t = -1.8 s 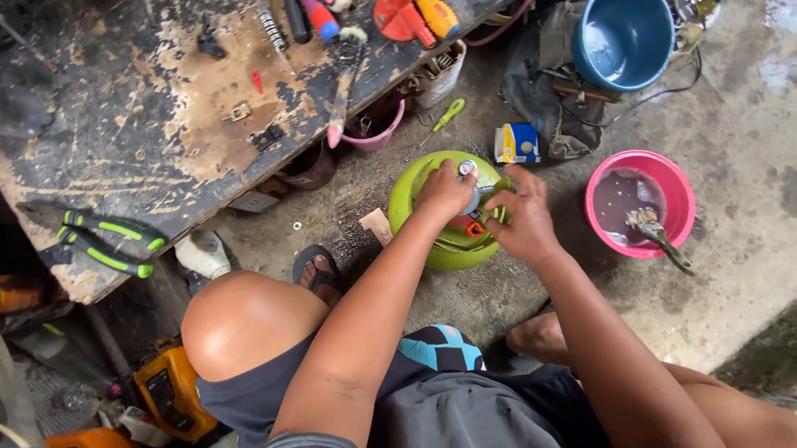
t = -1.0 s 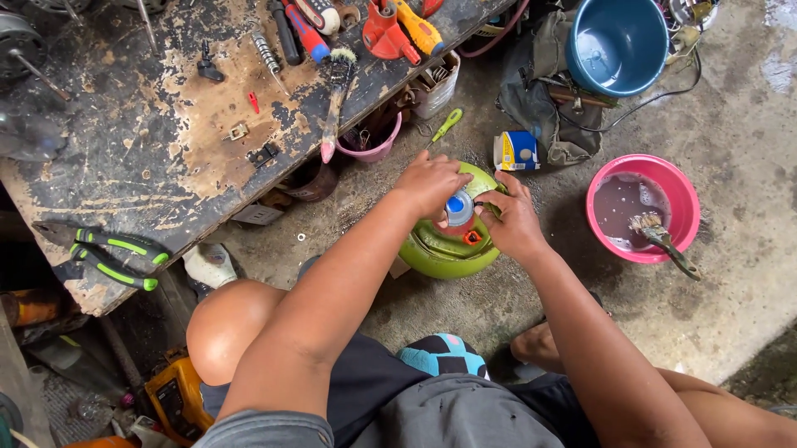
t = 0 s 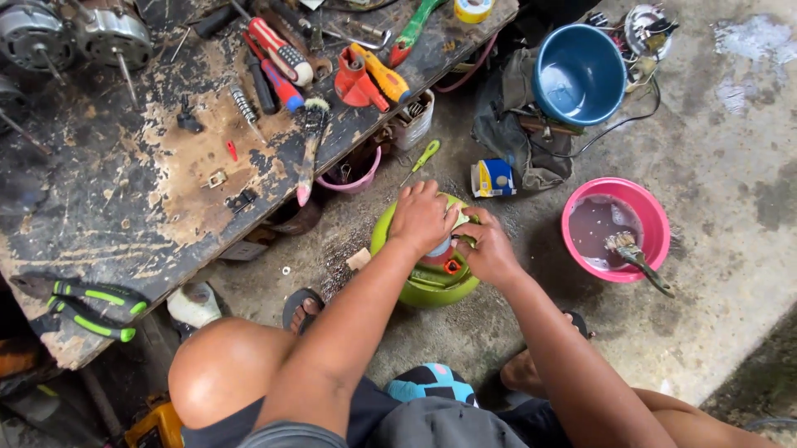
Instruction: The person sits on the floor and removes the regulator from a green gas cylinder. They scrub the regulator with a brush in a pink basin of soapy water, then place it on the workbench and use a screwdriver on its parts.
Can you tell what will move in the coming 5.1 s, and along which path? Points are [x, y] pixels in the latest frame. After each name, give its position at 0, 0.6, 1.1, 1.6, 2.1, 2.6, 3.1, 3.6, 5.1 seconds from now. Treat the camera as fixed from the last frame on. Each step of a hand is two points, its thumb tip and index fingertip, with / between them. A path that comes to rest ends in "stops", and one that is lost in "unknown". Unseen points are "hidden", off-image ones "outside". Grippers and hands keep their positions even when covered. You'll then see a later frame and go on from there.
left hand: [457, 208]/[442, 208] [468, 215]/[450, 215] [465, 211]/[455, 215] [464, 209]/[453, 215] [460, 212]/[454, 214] [459, 213]/[458, 212] [475, 216]/[462, 220] [437, 266]/[465, 215] [429, 272]/[459, 214]
right hand: [458, 245]/[453, 238] [456, 244]/[456, 239] [458, 241]/[458, 243] [462, 245]/[458, 240] [459, 249]/[459, 241] [455, 252]/[460, 244] [468, 264]/[466, 245] [477, 319]/[480, 290] [480, 303]/[466, 277]

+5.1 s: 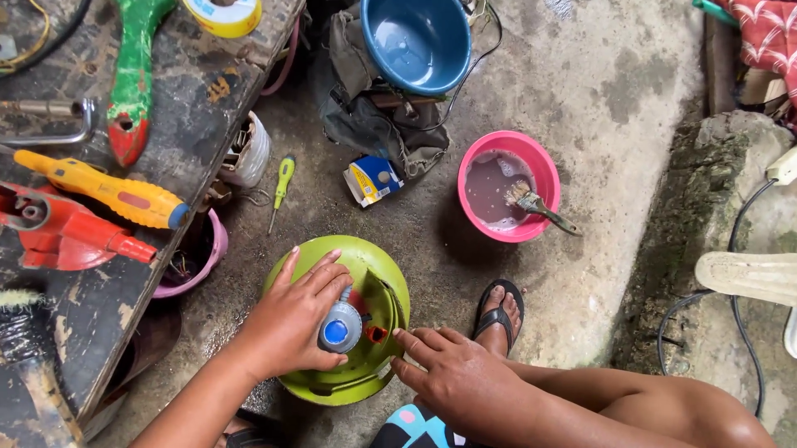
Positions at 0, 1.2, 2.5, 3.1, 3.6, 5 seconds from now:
left hand: [348, 364]/[351, 277] [349, 351]/[352, 284] [334, 364]/[358, 277] [317, 359]/[351, 282] [337, 367]/[355, 278] [330, 259]/[353, 283]
right hand: [423, 389]/[394, 363] [393, 355]/[381, 329] [403, 356]/[382, 320] [335, 348]/[325, 313] [347, 347]/[329, 305] [475, 337]/[458, 291]

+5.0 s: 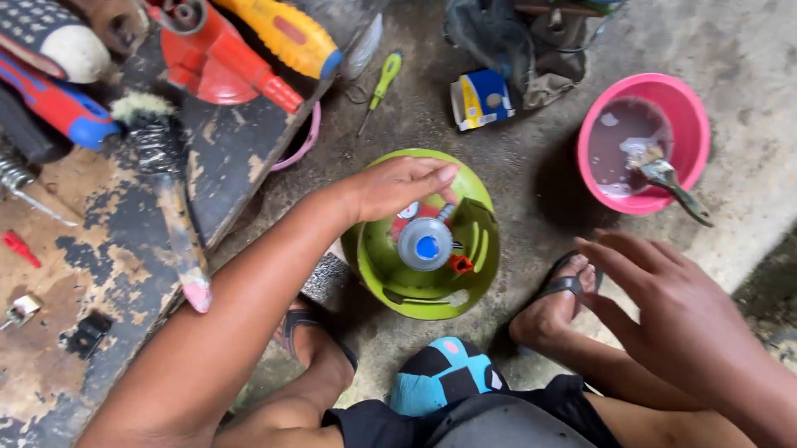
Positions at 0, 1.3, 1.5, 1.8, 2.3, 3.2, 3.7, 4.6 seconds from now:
left hand: [451, 171]/[456, 206] [441, 202]/[454, 205] [440, 203]/[453, 207] [444, 203]/[464, 175] [443, 197]/[454, 207] [440, 215]/[453, 211] [436, 230]/[451, 211] [433, 270]/[453, 208]
right hand: [584, 300]/[579, 246] [530, 322]/[522, 279] [536, 322]/[525, 280] [536, 322]/[526, 279] [535, 324]/[527, 278] [536, 329]/[528, 279] [532, 323]/[529, 277] [533, 332]/[526, 278]

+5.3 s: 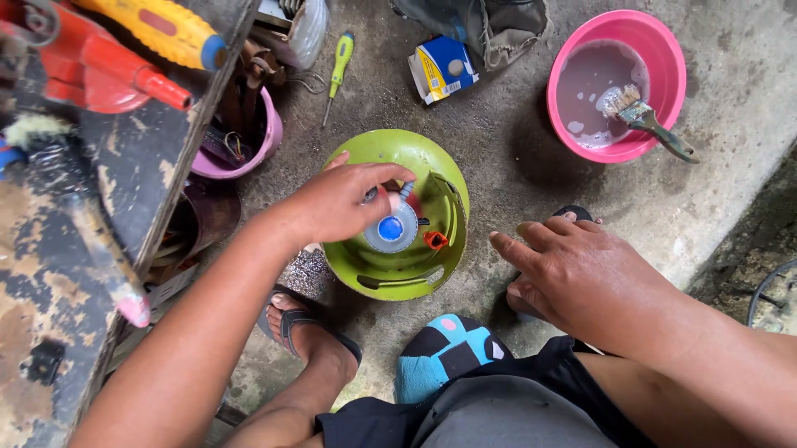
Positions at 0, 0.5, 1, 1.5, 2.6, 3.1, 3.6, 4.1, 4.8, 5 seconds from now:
grey gas regulator with blue cap and gauge: [391, 224] [395, 224] [395, 225] [397, 229] [398, 259] [410, 231] [399, 224] [396, 228] [398, 235] [397, 235]
left hand: [393, 201]/[414, 180] [394, 263]/[412, 178] [393, 260]/[415, 177] [392, 256]/[411, 178] [449, 210]/[421, 192] [431, 181]/[419, 173] [410, 185]/[399, 178] [393, 226]/[393, 182] [385, 188]/[390, 187] [388, 198]/[392, 191]
right hand: [511, 291]/[498, 241] [516, 296]/[494, 248] [523, 298]/[502, 257] [506, 297]/[507, 269] [486, 267]/[482, 245] [427, 220]/[436, 195] [439, 208]/[436, 200] [435, 208]/[427, 202] [430, 205]/[412, 200] [424, 208]/[419, 208]

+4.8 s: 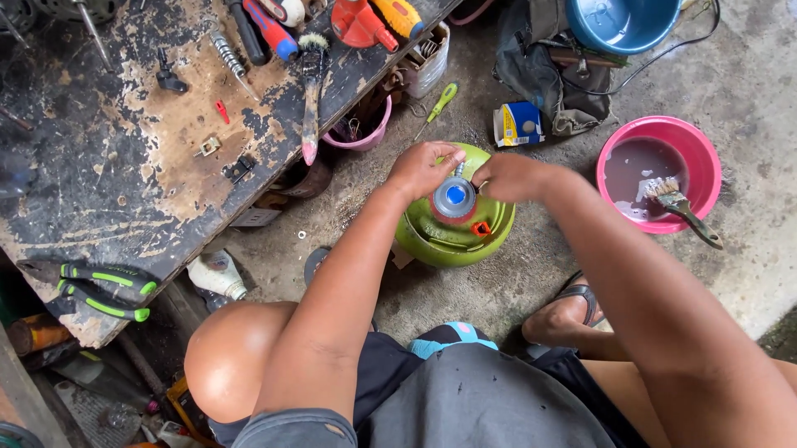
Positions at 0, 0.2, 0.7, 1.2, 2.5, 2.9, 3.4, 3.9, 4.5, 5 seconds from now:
grey gas regulator with blue cap and gauge: [455, 197] [454, 196] [453, 198] [455, 198] [410, 238] [335, 249] [290, 272] [266, 279] [150, 206] [155, 180]
left hand: [458, 155]/[459, 163] [457, 166]/[460, 165] [463, 182]/[461, 163] [467, 183]/[462, 173] [436, 275]/[391, 227] [374, 287]/[305, 239] [311, 303]/[276, 258] [289, 299]/[255, 252] [166, 234]/[121, 202] [145, 187]/[114, 184]
right hand: [483, 186]/[469, 185] [479, 186]/[473, 191] [473, 195]/[476, 195] [482, 204]/[486, 198] [408, 258]/[422, 212] [310, 266]/[327, 216] [306, 313]/[285, 285] [288, 316]/[274, 311] [274, 221]/[269, 209] [258, 165]/[243, 150]

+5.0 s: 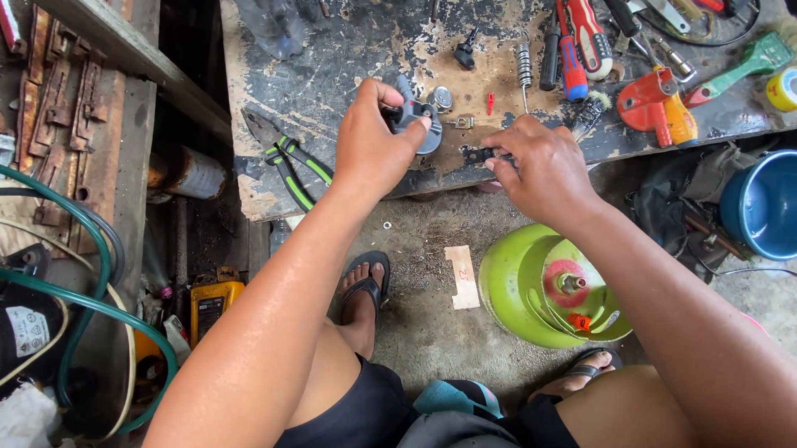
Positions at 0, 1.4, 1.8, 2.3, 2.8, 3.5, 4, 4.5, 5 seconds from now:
paintbrush with pink-tipped handle: [583, 122] [566, 144] [615, 123] [543, 134] [518, 168] [530, 137] [541, 131] [576, 132] [541, 182]
left hand: [419, 126]/[400, 109] [478, 175]/[484, 159] [485, 178]/[486, 172] [477, 179]/[482, 178] [488, 172]/[488, 161] [488, 183]/[489, 178] [487, 180]/[485, 178] [487, 176]/[484, 175] [483, 171]/[488, 167]
right hand: [492, 162]/[486, 144] [571, 162]/[556, 148] [608, 134]/[614, 117] [544, 140]/[573, 127] [516, 170]/[514, 171] [521, 131]/[526, 135] [533, 126]/[533, 140] [554, 128]/[573, 126] [531, 181]/[537, 175]

